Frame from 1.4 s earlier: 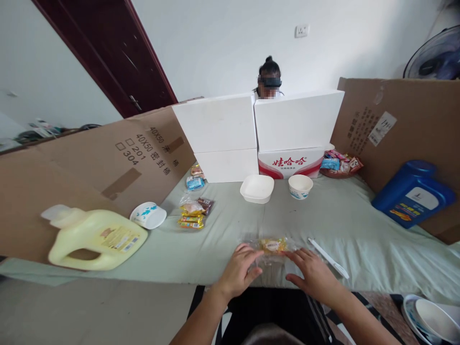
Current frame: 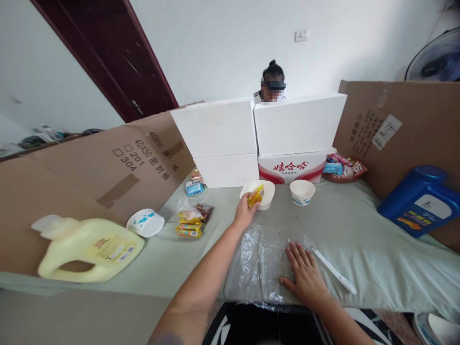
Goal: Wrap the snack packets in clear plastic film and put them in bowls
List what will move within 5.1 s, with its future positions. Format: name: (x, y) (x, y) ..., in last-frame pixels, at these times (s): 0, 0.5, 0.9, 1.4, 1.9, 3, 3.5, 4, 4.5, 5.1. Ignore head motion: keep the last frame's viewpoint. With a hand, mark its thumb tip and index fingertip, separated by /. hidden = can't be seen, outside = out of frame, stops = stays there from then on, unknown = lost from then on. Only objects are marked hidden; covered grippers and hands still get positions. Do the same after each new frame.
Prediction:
clear plastic film sheet: (266, 264) (279, 267) (275, 277) (270, 267) (267, 263) (267, 264) (270, 265) (270, 265) (269, 251) (267, 250)
left hand: (259, 204)/(252, 196) (258, 307)/(262, 281) (239, 281)/(242, 285) (238, 253)/(237, 245) (278, 274)/(281, 260) (244, 278)/(247, 267) (237, 277)/(245, 279) (235, 275)/(241, 278) (240, 241)/(240, 241) (268, 260)/(266, 241)
right hand: (280, 279)/(285, 250) (317, 326)/(304, 278) (317, 294)/(309, 294) (301, 259)/(302, 248) (301, 259)/(304, 247) (282, 267)/(279, 248) (304, 284)/(297, 280) (305, 279)/(300, 280) (296, 244)/(296, 247) (276, 260)/(271, 244)

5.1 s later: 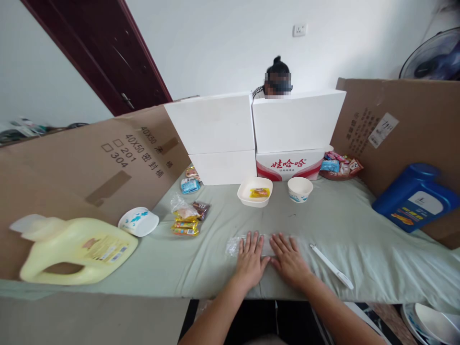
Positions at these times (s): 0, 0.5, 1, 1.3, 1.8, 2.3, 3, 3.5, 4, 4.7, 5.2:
clear plastic film sheet: (266, 246) (267, 245) (274, 250) (272, 250) (272, 248) (274, 252) (271, 243) (270, 244) (273, 242) (295, 181) hidden
left hand: (266, 256)/(265, 238) (271, 263)/(269, 243) (285, 274)/(289, 276) (271, 253)/(273, 253) (269, 248)/(266, 233) (272, 252)/(277, 242) (263, 251)/(265, 230) (265, 249)/(269, 244) (267, 253)/(275, 245) (263, 252)/(269, 248) (263, 250)/(269, 247)
right hand: (274, 256)/(270, 240) (295, 244)/(294, 241) (298, 270)/(289, 244) (277, 262)/(282, 238) (278, 255)/(274, 247) (283, 273)/(277, 257) (274, 233)/(273, 236) (274, 235)/(275, 234) (276, 237)/(273, 232) (300, 186)/(292, 185) (288, 191)/(289, 187)

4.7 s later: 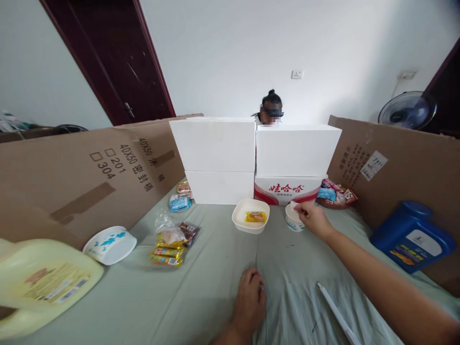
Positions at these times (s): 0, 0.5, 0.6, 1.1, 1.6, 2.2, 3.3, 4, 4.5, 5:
yellow-orange snack packet: (170, 237) (170, 237) (170, 237) (170, 237) (178, 235) (249, 297) (260, 300) (259, 299) (256, 295) (264, 303)
clear plastic film sheet: (167, 230) (167, 230) (167, 230) (167, 230) (178, 226) (251, 296) (259, 297) (260, 295) (257, 297) (251, 320)
white utility knife: (338, 314) (338, 314) (338, 314) (338, 314) (338, 314) (335, 325) (319, 309) (327, 316) stops
left hand: (257, 292)/(265, 287) (258, 290)/(265, 285) (258, 290)/(264, 285) (225, 266)/(229, 255) (179, 231)/(170, 216) (248, 292)/(249, 275) (230, 299)/(227, 299) (229, 307)/(232, 310) outside (251, 320)/(264, 314)
right hand: (300, 214)/(291, 212) (285, 218)/(286, 213) (287, 216)/(289, 213) (283, 321)/(280, 325) (287, 344)/outside (314, 306)/(311, 294) (312, 301)/(303, 291) (301, 298)/(296, 296) (290, 316)/(284, 288) outside

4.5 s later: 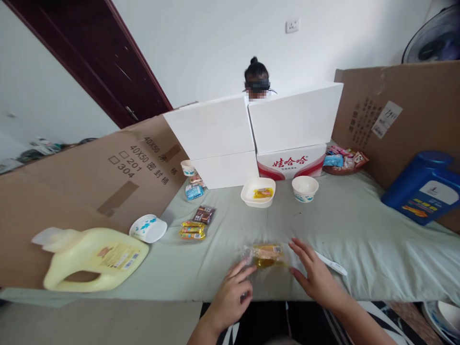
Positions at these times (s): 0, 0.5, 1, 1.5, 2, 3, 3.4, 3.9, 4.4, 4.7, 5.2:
yellow-orange snack packet: (267, 254) (274, 259) (270, 230) (266, 193) stops
clear plastic film sheet: (269, 256) (265, 272) (262, 267) (265, 262) (271, 256) (263, 263) (264, 267) (260, 258) (253, 259) (255, 259) (258, 263)
left hand: (249, 294)/(250, 299) (264, 271)/(274, 266) (266, 234)/(270, 225) (264, 229)/(266, 229) (255, 300)/(257, 284) (240, 265)/(237, 269) (233, 261)/(235, 262) (231, 251)/(227, 253) (221, 245)/(221, 247) (232, 246)/(229, 241) (272, 272)/(274, 249)
right hand: (296, 267)/(290, 246) (287, 301)/(283, 310) (292, 287)/(280, 282) (293, 289)/(281, 279) (303, 270)/(295, 252) (301, 284)/(300, 290) (295, 276)/(292, 276) (293, 258)/(292, 250) (285, 255)/(282, 242) (283, 257)/(281, 242) (275, 270)/(270, 250)

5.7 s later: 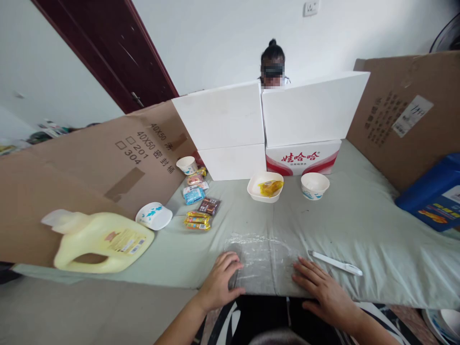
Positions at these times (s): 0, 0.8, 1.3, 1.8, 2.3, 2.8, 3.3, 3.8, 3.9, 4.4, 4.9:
clear plastic film sheet: (264, 264) (270, 257) (267, 255) (273, 255) (277, 261) (273, 253) (272, 251) (276, 252) (276, 253) (273, 250) (273, 251)
left hand: (242, 289)/(243, 268) (240, 244)/(240, 246) (267, 265)/(266, 245) (248, 260)/(241, 242) (290, 281)/(294, 278) (270, 253)/(266, 242) (262, 241)/(263, 227) (269, 246)/(278, 241) (268, 246)/(278, 237) (270, 252)/(270, 229) (265, 247)/(273, 243)
right hand: (303, 303)/(291, 277) (302, 251)/(301, 252) (270, 270)/(265, 250) (302, 256)/(300, 244) (301, 271)/(291, 255) (280, 254)/(279, 239) (280, 250)/(277, 238) (285, 279)/(273, 267) (285, 273)/(275, 267) (275, 248)/(272, 247) (275, 238)/(276, 240)

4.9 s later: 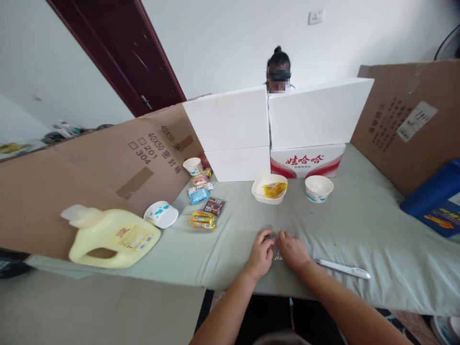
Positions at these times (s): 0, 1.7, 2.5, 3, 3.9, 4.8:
film-wrapped yellow snack sticks: (203, 220) (203, 220) (212, 224) (270, 250) (277, 249) (280, 248)
left hand: (269, 247)/(277, 243) (269, 248)/(274, 241) (210, 231)/(215, 216) (259, 255)/(270, 243) (273, 263)/(278, 256) (264, 262)/(270, 261)

